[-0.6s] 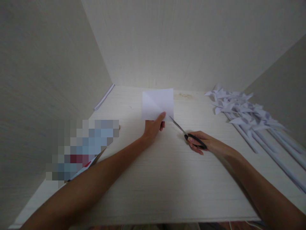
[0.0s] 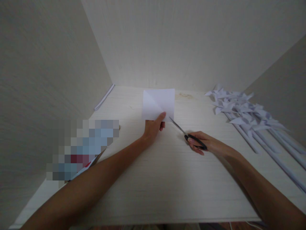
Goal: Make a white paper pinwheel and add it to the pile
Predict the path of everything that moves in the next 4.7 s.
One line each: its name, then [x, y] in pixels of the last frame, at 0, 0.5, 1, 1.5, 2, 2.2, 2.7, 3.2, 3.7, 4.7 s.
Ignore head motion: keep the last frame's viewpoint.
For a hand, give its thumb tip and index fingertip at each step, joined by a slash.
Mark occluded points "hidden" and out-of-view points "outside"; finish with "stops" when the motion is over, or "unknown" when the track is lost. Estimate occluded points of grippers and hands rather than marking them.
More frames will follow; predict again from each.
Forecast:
white paper square: [159, 105] [159, 105] [159, 105] [160, 105] [162, 106] [163, 106] [163, 106] [167, 108] [167, 108] [170, 110]
left hand: [165, 113]/[162, 125] [164, 113]/[162, 124] [165, 113]/[162, 124] [164, 115]/[162, 123] [166, 116]/[164, 126] [166, 116]/[164, 125] [166, 116]/[164, 126] [169, 118]/[167, 130] [169, 118]/[167, 129] [171, 120]/[169, 133]

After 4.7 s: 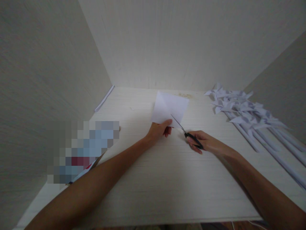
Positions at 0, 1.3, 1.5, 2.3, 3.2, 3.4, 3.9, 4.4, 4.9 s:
white paper square: [170, 110] [170, 111] [170, 110] [170, 112] [157, 105] [157, 105] stops
left hand: [171, 120]/[169, 133] [173, 121]/[170, 133] [172, 118]/[168, 125] [173, 121]/[171, 127] [163, 112]/[163, 123] [164, 112]/[163, 123] stops

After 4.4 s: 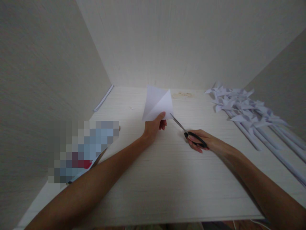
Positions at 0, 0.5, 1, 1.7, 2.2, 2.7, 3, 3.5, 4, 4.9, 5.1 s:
white paper square: [158, 104] [159, 104] [160, 104] [160, 104] [162, 104] [162, 104] [162, 104] [164, 106] stops
left hand: [164, 112]/[164, 124] [165, 112]/[164, 124] [165, 112]/[164, 124] [165, 113]/[164, 124] [166, 113]/[165, 126] [167, 113]/[166, 126] [167, 114]/[165, 126] [169, 115]/[167, 128] stops

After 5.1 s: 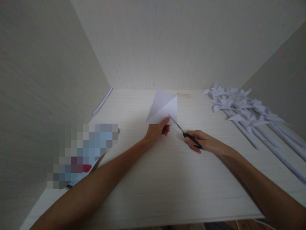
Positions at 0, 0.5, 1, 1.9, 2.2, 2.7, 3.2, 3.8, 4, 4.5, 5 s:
white paper square: [164, 107] [167, 110] [167, 110] [169, 111] [169, 110] [169, 110] [166, 108] [186, 128] [179, 116] [151, 106] [151, 106]
left hand: [169, 117]/[168, 129] [171, 119]/[169, 132] [171, 119]/[169, 132] [166, 115]/[165, 125] [166, 115]/[165, 125] [166, 116]/[165, 125] [160, 112]/[159, 118] [179, 134]/[176, 135] [174, 124]/[170, 130] [162, 113]/[163, 121] [162, 115]/[162, 123]
right hand: [184, 139]/[192, 147] [185, 138]/[193, 146] [183, 138]/[192, 146] [184, 137]/[191, 145] [185, 137]/[190, 145] [184, 138]/[191, 145] [184, 138]/[190, 143] [189, 143]/[200, 151] [185, 136]/[191, 144] [185, 136]/[191, 144] [186, 139]/[193, 146]

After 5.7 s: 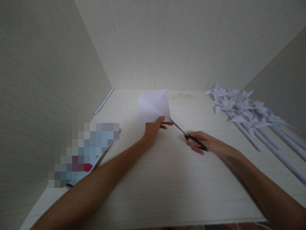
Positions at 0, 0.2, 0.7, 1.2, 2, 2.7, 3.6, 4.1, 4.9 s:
left hand: [165, 116]/[167, 119] [165, 116]/[167, 119] [166, 117]/[169, 119] [168, 118]/[171, 122] [168, 120]/[172, 125] [169, 120]/[172, 125] [169, 119]/[172, 125] [171, 121]/[174, 126] [171, 121]/[174, 126]

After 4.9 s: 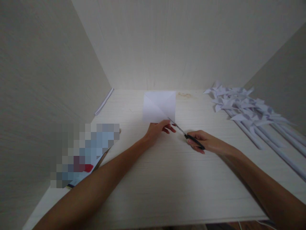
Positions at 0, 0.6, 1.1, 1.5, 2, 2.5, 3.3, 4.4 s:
white paper square: [159, 107] [160, 106] [161, 107] [162, 107] [162, 108] [164, 108] [166, 109] [167, 111]
left hand: [170, 121]/[174, 126] [166, 116]/[166, 118] [168, 117]/[169, 120] [169, 118]/[168, 122] [169, 118]/[169, 123] [170, 118]/[169, 123] [171, 120]/[173, 124] [173, 121]/[174, 125]

